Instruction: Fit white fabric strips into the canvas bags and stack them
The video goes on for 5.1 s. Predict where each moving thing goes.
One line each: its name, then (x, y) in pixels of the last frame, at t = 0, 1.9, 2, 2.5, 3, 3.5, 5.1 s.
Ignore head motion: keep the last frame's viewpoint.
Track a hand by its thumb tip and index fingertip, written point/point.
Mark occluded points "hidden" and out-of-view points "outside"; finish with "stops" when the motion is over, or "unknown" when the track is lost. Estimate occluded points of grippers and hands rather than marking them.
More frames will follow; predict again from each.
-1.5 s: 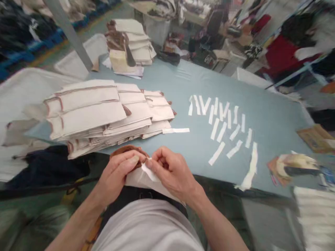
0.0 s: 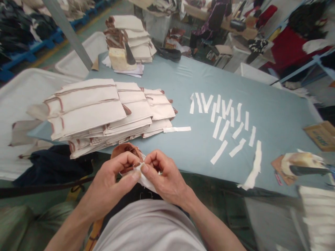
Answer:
cream canvas bag with brown lining: (141, 174) (148, 198) (148, 199) (147, 199) (146, 196) (147, 189) (149, 197)
white fabric strip: (144, 178) (144, 224) (144, 222) (138, 199) (133, 190) (148, 185) (156, 190)
left hand: (141, 169)/(139, 174) (135, 180)/(131, 185) (136, 178)/(131, 184) (142, 174)/(128, 178) (140, 167)/(128, 172) (141, 166)/(137, 169) (135, 174)/(128, 185)

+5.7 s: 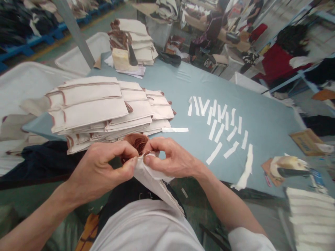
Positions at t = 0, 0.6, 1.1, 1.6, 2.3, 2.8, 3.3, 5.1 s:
cream canvas bag with brown lining: (151, 178) (149, 185) (157, 183) (156, 184) (149, 186) (154, 185) (155, 175) (160, 170)
white fabric strip: (156, 173) (157, 180) (158, 178) (161, 190) (154, 190) (155, 190) (148, 176) hidden
left hand: (132, 158)/(134, 168) (139, 156)/(135, 168) (147, 162)/(148, 169) (142, 172)/(158, 173) (141, 172)/(142, 179) (157, 165)/(134, 177) (150, 152)/(135, 165) (198, 216)/(195, 211)
right hand: (145, 160)/(146, 162) (144, 167)/(149, 167) (158, 169)/(152, 161) (158, 169)/(159, 172) (158, 175)/(158, 175) (158, 173)/(161, 173) (151, 158)/(157, 165) (197, 136)/(177, 138)

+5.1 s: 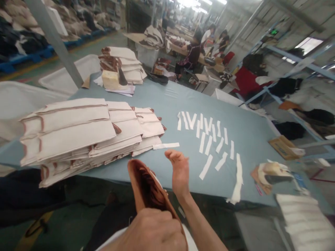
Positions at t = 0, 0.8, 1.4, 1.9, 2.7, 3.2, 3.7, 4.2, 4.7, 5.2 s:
cream canvas bag with brown lining: (152, 199) (129, 179) (140, 163) outside outside outside hidden hidden hidden hidden
cream canvas bag with brown lining: (71, 139) (71, 139) (71, 139) (71, 139) (101, 129) (132, 167) (157, 172) (163, 172) (154, 185) (140, 195)
left hand: outside/(190, 250) (142, 179)/(130, 194) (114, 120)/(108, 147) outside (87, 145)/(85, 145) (126, 145)/(130, 150) (140, 156)/(141, 146) (147, 161)/(149, 151) (139, 170)/(142, 172) (137, 191)/(136, 204)

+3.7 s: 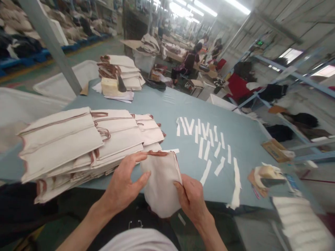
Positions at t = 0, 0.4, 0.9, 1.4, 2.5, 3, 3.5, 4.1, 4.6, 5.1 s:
cream canvas bag with brown lining: (161, 183) (168, 183) (160, 197) (146, 208) (144, 216) (137, 220) (134, 221) (135, 219) (141, 220) (138, 210)
left hand: (146, 169)/(146, 157) (153, 173)/(154, 163) (146, 183)/(148, 185) (145, 206)/(145, 220) (157, 236)/outside (145, 225)/outside (139, 206)/(143, 216) (140, 212)/(139, 231) (139, 209)/(137, 226) (137, 200)/(136, 217)
right hand: (178, 182)/(175, 190) (181, 188)/(175, 186) (171, 196)/(164, 196) (161, 218)/(157, 208) (157, 235)/(158, 237) (150, 236)/(150, 235) (142, 218)/(149, 227) (145, 227)/(150, 230) unknown

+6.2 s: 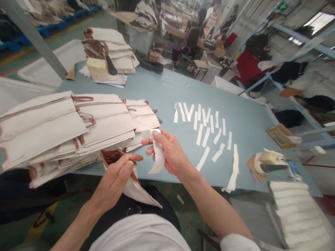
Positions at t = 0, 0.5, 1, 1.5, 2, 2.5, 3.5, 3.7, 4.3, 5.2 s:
cream canvas bag with brown lining: (131, 183) (132, 205) (138, 217) (135, 208) (132, 205) (125, 201) (119, 191) (120, 197) (121, 201) (121, 190)
white fabric strip: (158, 153) (136, 173) (144, 182) (133, 182) (126, 178) (127, 179) (115, 188) (119, 189) (116, 195) (120, 199)
left hand: (132, 161)/(139, 162) (142, 179)/(136, 191) (143, 189)/(132, 199) (139, 179)/(129, 189) (130, 169)/(132, 178) (122, 195)/(113, 212) (123, 173)/(125, 184) (127, 175)/(119, 195) (127, 177)/(113, 199) (125, 186)/(126, 190)

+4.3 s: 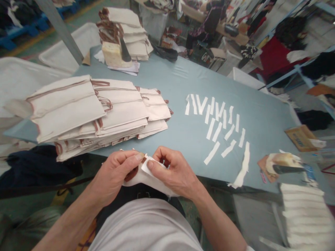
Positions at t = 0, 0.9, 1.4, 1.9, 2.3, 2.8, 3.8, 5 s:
cream canvas bag with brown lining: (141, 177) (140, 168) (141, 168) (141, 174) (140, 176) (143, 173) (138, 173) (136, 172)
white fabric strip: (147, 167) (149, 172) (148, 170) (148, 172) (149, 175) (151, 175) (151, 164) (150, 164)
left hand: (147, 156)/(133, 175) (144, 164)/(144, 169) (142, 163)/(142, 168) (143, 160)/(138, 171) (143, 162)/(138, 173) (143, 166)/(145, 170) (142, 161)/(141, 169) (141, 162)/(144, 167)
right hand: (147, 163)/(157, 169) (143, 162)/(153, 169) (137, 161)/(151, 166) (139, 166)/(152, 167) (134, 171)/(152, 169) (135, 169)/(152, 168) (142, 167)/(152, 173) (142, 166)/(151, 171)

